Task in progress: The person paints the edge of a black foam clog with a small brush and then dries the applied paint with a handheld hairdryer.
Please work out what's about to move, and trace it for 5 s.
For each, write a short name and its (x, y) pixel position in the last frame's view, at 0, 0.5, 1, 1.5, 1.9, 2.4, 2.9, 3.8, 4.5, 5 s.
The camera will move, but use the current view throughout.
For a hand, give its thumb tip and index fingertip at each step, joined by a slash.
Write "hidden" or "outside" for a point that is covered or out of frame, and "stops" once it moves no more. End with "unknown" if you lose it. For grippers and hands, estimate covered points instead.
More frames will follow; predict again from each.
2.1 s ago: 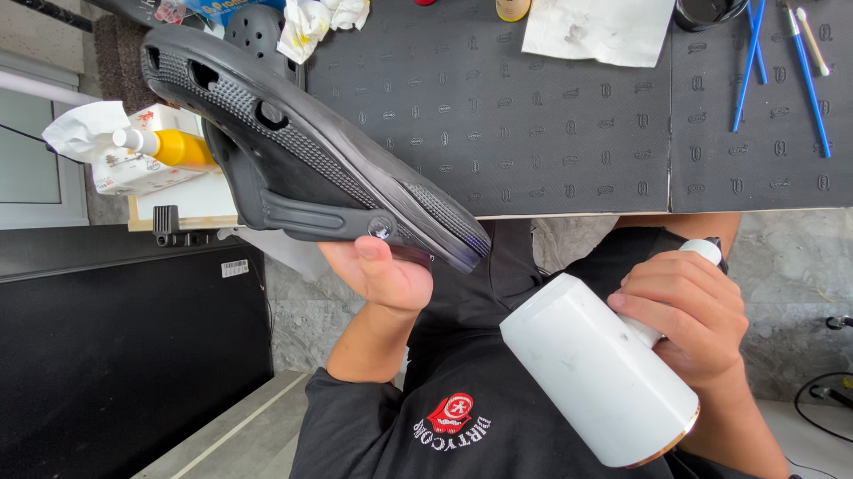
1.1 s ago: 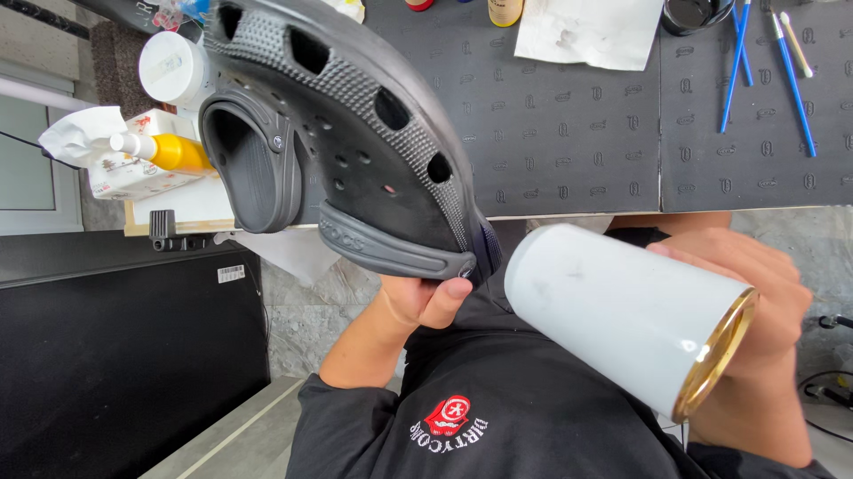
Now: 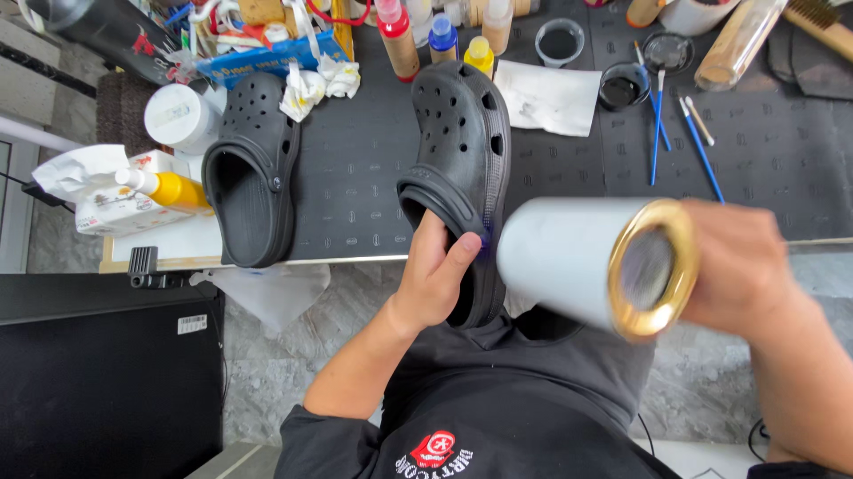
black foam clog: (457, 186) (456, 188) (459, 184) (451, 186) (444, 185) (407, 181) (407, 179) (401, 186) (401, 177) (400, 174)
white hairdryer with gold rim: (596, 263) (598, 263) (600, 244) (592, 267) (576, 307) (591, 329) (578, 330) (595, 293) (607, 294) (605, 291)
left hand: (472, 237)/(473, 216) (461, 223)/(470, 206) (462, 217)/(473, 190) (457, 221)/(458, 176) (451, 226)/(460, 211) (411, 227)/(423, 199) (422, 240)/(431, 224) (457, 280)/(456, 269) (462, 277)/(459, 262) (475, 264)/(461, 251)
right hand: (622, 281)/(629, 230) (619, 277)/(634, 241) (617, 271)/(643, 228) (605, 278)/(627, 243) (612, 286)/(636, 267) (621, 281)/(627, 259) (597, 281)/(604, 264) (623, 273)/(633, 253) (636, 284)/(643, 268) (625, 285)/(634, 271)

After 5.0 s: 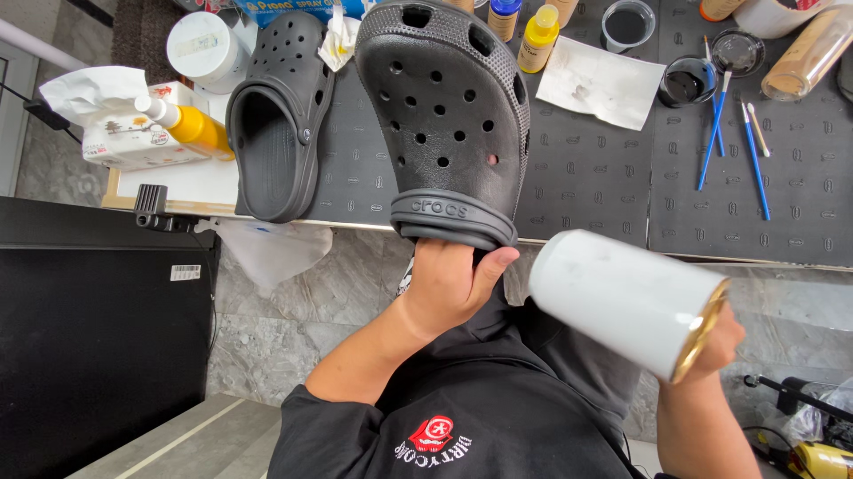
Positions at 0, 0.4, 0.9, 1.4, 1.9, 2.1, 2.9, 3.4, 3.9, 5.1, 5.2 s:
black foam clog: (448, 146) (445, 140) (445, 151) (455, 159) (458, 168) (459, 162) (450, 173) (452, 175) (465, 181) (455, 184) (452, 181)
white hairdryer with gold rim: (628, 301) (597, 326) (610, 316) (589, 340) (594, 343) (591, 345) (593, 345) (650, 313) (656, 297) (603, 360) (635, 329)
left hand: (515, 255)/(498, 238) (512, 248)/(492, 230) (514, 256)/(496, 238) (511, 274)/(497, 253) (510, 289)/(498, 265) (510, 283)/(495, 259) (488, 237)/(478, 231) (478, 215)/(486, 203) (460, 211)/(491, 217) (486, 229)/(483, 210) (489, 226)/(479, 214)
right hand: (649, 298)/(661, 285) (632, 304)/(644, 292) (631, 303)/(646, 291) (615, 319)/(629, 295) (620, 318)/(636, 297) (616, 324)/(630, 301) (619, 322)/(627, 303) (655, 308)/(694, 280) (640, 302)/(679, 285) (631, 331)/(645, 315) (644, 310)/(662, 299)

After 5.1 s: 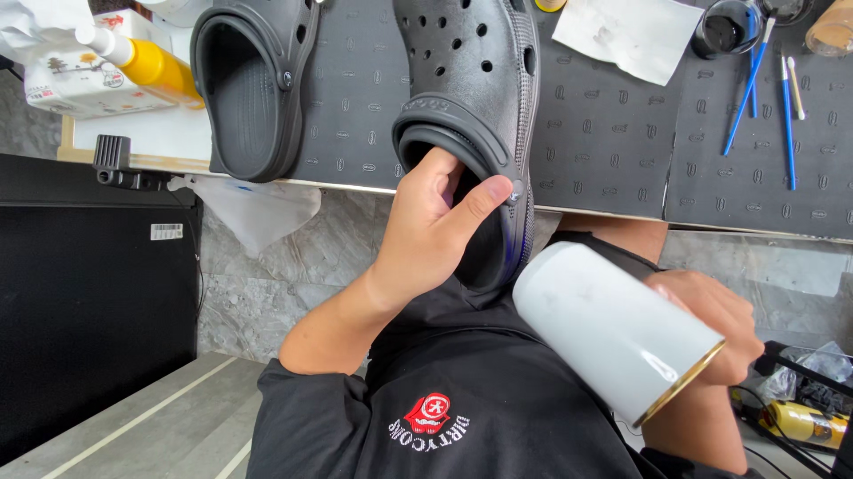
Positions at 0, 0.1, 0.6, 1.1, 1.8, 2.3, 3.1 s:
black foam clog: (469, 130) (466, 126) (461, 124) (472, 132) (515, 148) (506, 151) (448, 126)
white hairdryer with gold rim: (616, 330) (653, 299) (619, 346) (673, 266) (696, 237) (621, 303) (591, 370)
left hand: (503, 185)/(500, 163) (507, 182)/(495, 168) (500, 176)/(489, 157) (501, 192)/(496, 166) (475, 214)/(495, 179) (457, 199)/(485, 163) (423, 164)/(436, 141)
right hand: (649, 301)/(666, 284) (665, 279)/(686, 267) (642, 306)/(652, 283) (693, 250)/(713, 234) (692, 228)/(724, 208) (671, 270)/(676, 254) (617, 337)/(634, 301)

